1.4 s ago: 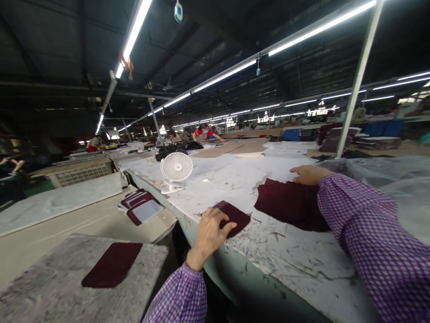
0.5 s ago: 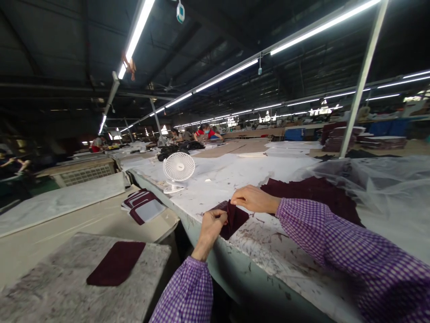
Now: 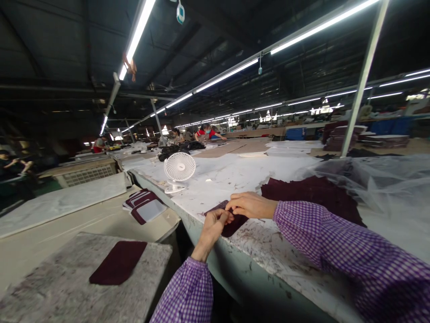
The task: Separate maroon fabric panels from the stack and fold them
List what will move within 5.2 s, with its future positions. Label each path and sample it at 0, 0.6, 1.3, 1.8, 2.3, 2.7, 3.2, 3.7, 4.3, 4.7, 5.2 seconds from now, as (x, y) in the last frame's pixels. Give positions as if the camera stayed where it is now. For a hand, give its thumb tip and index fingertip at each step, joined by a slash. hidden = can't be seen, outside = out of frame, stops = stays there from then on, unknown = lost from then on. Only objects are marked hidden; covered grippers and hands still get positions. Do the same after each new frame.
maroon fabric panel: (232, 223) (234, 215) (231, 220) (226, 213) (190, 211) (221, 218) (229, 218) (210, 210) (239, 239) (237, 234) (245, 235)
left hand: (231, 211)/(233, 218) (233, 224)/(238, 230) (230, 219)/(231, 222) (217, 210)/(217, 215) (181, 207)/(181, 210) (223, 216)/(227, 218) (213, 204)/(208, 202) (197, 199)/(197, 203) (229, 217)/(228, 218) (233, 209)/(236, 210) (237, 214)/(242, 215)
right hand: (235, 211)/(227, 213) (238, 203)/(234, 207) (239, 215)/(236, 221) (237, 214)/(234, 214) (230, 217)/(228, 213) (221, 207)/(221, 198) (232, 206)/(234, 210) (245, 224)/(245, 226) (244, 212)/(236, 207) (246, 212)/(241, 209) (248, 208)/(243, 211)

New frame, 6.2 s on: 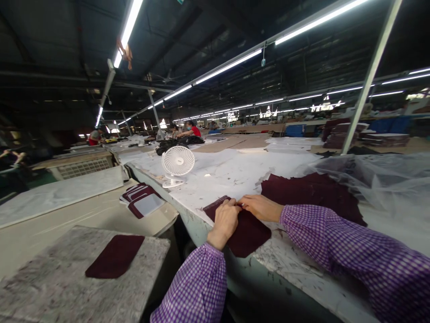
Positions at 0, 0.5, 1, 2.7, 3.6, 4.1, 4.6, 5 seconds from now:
maroon fabric panel: (214, 208) (214, 208) (214, 208) (214, 208) (229, 207) (196, 200) (210, 201) (239, 223)
left hand: (239, 210)/(244, 213) (226, 214)/(232, 218) (222, 217)/(226, 219) (211, 222)/(217, 218) (231, 216)/(235, 219) (189, 201)/(189, 202) (215, 214)/(216, 216) (227, 207)/(227, 203)
right hand: (246, 205)/(240, 206) (250, 210)/(239, 213) (246, 216)/(228, 216) (239, 218)/(231, 211) (256, 189)/(250, 190) (230, 215)/(225, 209) (231, 194)/(228, 209) (237, 216)/(233, 210)

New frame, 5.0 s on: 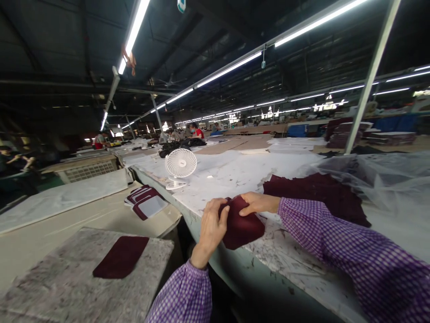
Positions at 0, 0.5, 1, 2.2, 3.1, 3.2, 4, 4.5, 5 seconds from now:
left hand: (229, 208)/(230, 203) (238, 209)/(242, 207) (236, 208)/(243, 207) (221, 212)/(227, 214) (216, 213)/(220, 216) (215, 213)/(219, 217) (209, 213)/(212, 213) (212, 213)/(214, 213) (212, 214)/(217, 217)
right hand: (239, 217)/(235, 211) (249, 202)/(244, 205) (248, 205)/(245, 208) (250, 211)/(237, 214) (241, 212)/(226, 214) (239, 212)/(224, 214) (238, 211)/(220, 214) stops

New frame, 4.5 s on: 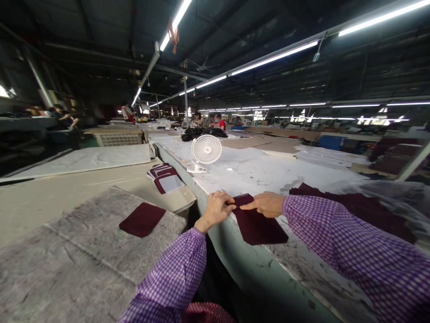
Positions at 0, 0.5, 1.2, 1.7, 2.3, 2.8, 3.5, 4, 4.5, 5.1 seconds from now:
maroon fabric panel: (260, 226) (259, 226) (265, 214) hidden hidden hidden hidden hidden hidden hidden
maroon fabric panel: (243, 199) (243, 199) (243, 199) (243, 199) (280, 220) (273, 226) (275, 235) (270, 231) stops
left hand: (232, 204)/(234, 205) (233, 205)/(236, 209) (233, 202)/(231, 206) (242, 199)/(237, 198) (259, 198)/(257, 186) (269, 205)/(263, 204) (258, 190)/(258, 205) (256, 210)/(261, 209) (257, 210)/(262, 209) (259, 210)/(267, 214)
right hand: (260, 209)/(241, 207) (259, 210)/(238, 207) (269, 200)/(268, 200) (324, 185)/(317, 179) (284, 196)/(268, 180) (273, 209)/(265, 201) (270, 212)/(261, 204) (274, 206)/(268, 204) (274, 207)/(268, 209) (269, 209)/(267, 212)

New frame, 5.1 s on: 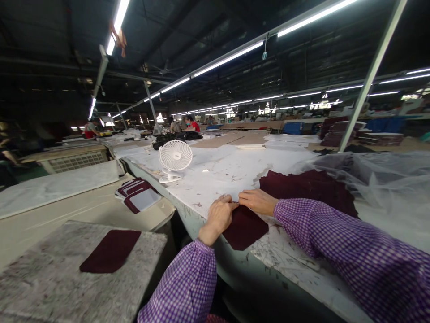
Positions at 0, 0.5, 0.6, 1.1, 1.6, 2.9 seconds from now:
left hand: (233, 207)/(241, 208) (233, 207)/(240, 208) (232, 208)/(238, 209) (221, 212)/(225, 216) (215, 215)/(216, 215) (208, 216)/(211, 215)
right hand: (242, 203)/(242, 206) (248, 203)/(238, 205) (246, 205)/(236, 207) (247, 209)/(233, 210) (240, 211)/(225, 212) (235, 215)/(214, 217)

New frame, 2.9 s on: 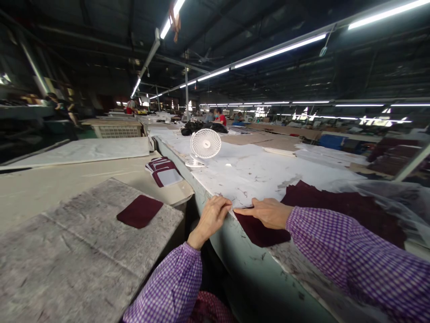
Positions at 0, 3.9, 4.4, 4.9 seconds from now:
pile of maroon fabric panels: (343, 205) (329, 241) (321, 236) (310, 220)
left hand: (230, 206)/(232, 207) (315, 206)/(298, 194) (311, 209)/(302, 195) (271, 161)/(268, 152)
right hand: (256, 213)/(234, 210) (340, 217)/(328, 213) (332, 224)/(322, 215) (336, 227)/(324, 216)

